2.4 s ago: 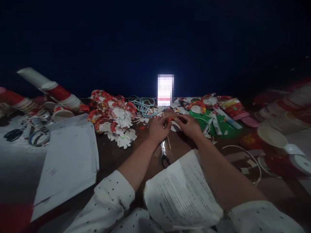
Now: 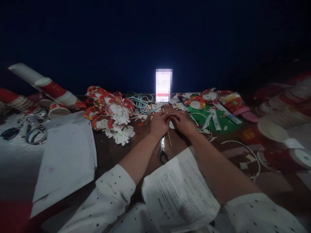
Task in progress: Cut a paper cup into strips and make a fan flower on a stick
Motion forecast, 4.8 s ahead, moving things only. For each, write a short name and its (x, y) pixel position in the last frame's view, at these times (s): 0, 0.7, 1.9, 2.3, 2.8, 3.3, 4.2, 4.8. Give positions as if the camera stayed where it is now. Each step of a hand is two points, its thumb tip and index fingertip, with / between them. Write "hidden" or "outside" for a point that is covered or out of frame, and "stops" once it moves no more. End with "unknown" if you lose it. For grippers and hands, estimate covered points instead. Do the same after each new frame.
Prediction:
left hand: (169, 118)/(170, 116) (169, 118)/(170, 117) (169, 119)/(169, 118) (169, 119)/(170, 118) (170, 118)/(169, 116) (166, 113)/(168, 115) (169, 117)/(170, 117) (160, 113)/(162, 111)
right hand: (171, 117)/(169, 116) (171, 118)/(169, 117) (171, 118)/(169, 118) (171, 119)/(170, 118) (175, 114)/(174, 109) (183, 108)/(179, 112) (172, 118)/(168, 116) (186, 107)/(183, 108)

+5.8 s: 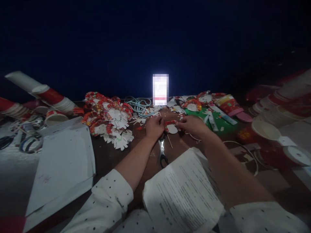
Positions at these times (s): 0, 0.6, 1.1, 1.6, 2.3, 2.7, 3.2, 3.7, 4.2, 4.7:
red and white paper cup flower: (172, 127) (172, 126) (169, 125) (170, 125) (170, 125) (172, 127) (172, 127) (171, 128) (171, 127) (175, 116)
left hand: (164, 118)/(163, 121) (169, 123)/(169, 117) (167, 123)/(168, 118) (167, 123)/(168, 118) (167, 123)/(169, 118) (164, 117)/(166, 116) (171, 120)/(171, 117) unknown
right hand: (175, 124)/(179, 128) (172, 120)/(171, 115) (170, 123)/(166, 118) (171, 122)/(169, 118) (171, 122)/(166, 119) (183, 110)/(180, 114) (174, 122)/(176, 123) (174, 123)/(175, 122) (173, 123)/(174, 121) (180, 115)/(179, 113)

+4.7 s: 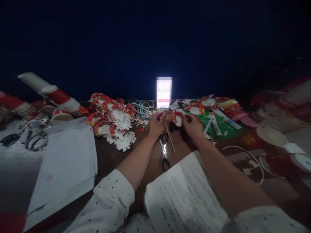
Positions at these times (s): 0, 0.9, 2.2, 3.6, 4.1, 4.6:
red and white paper cup flower: (178, 119) (175, 124) (173, 126) (173, 123) (176, 122) (176, 123)
left hand: (165, 113)/(165, 113) (173, 121)/(174, 116) (171, 123)/(173, 119) (162, 117)/(162, 115) (171, 113)/(173, 113) (177, 118)/(178, 115)
right hand: (183, 118)/(182, 116) (177, 119)/(175, 116) (175, 122)/(171, 116) (179, 118)/(184, 111) (177, 121)/(181, 116) (179, 120)/(180, 117)

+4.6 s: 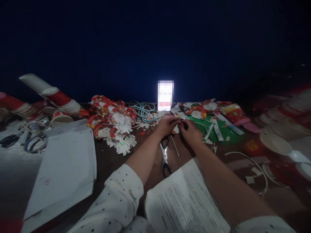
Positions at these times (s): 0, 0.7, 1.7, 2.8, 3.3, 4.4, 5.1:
left hand: (178, 122)/(180, 118) (177, 122)/(179, 120) (177, 122)/(180, 120) (177, 122)/(180, 120) (163, 110)/(168, 110) (173, 117)/(175, 118) (173, 118)/(175, 119)
right hand: (180, 125)/(181, 121) (181, 122)/(180, 121) (179, 123)/(179, 122) (180, 123)/(179, 121) (197, 117)/(194, 116) (182, 126)/(182, 122) (181, 124)/(182, 123)

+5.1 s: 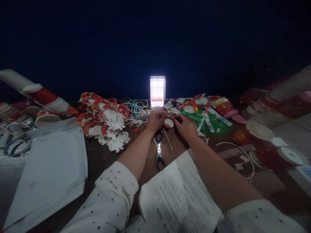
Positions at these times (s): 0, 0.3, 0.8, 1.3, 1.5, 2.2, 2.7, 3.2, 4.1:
left hand: (166, 113)/(168, 114) (166, 113)/(168, 114) (165, 111)/(167, 113) (159, 109)/(161, 112) (157, 109)/(159, 112) (164, 119)/(160, 117) (165, 123)/(163, 117) (164, 124)/(164, 118) (160, 117)/(155, 110)
right hand: (174, 119)/(175, 118) (173, 118)/(174, 117) (175, 116)/(175, 114) (169, 122)/(171, 110) (172, 121)/(174, 111) (180, 115)/(179, 110) (169, 120)/(166, 113) (171, 121)/(166, 114) (175, 116)/(175, 108)

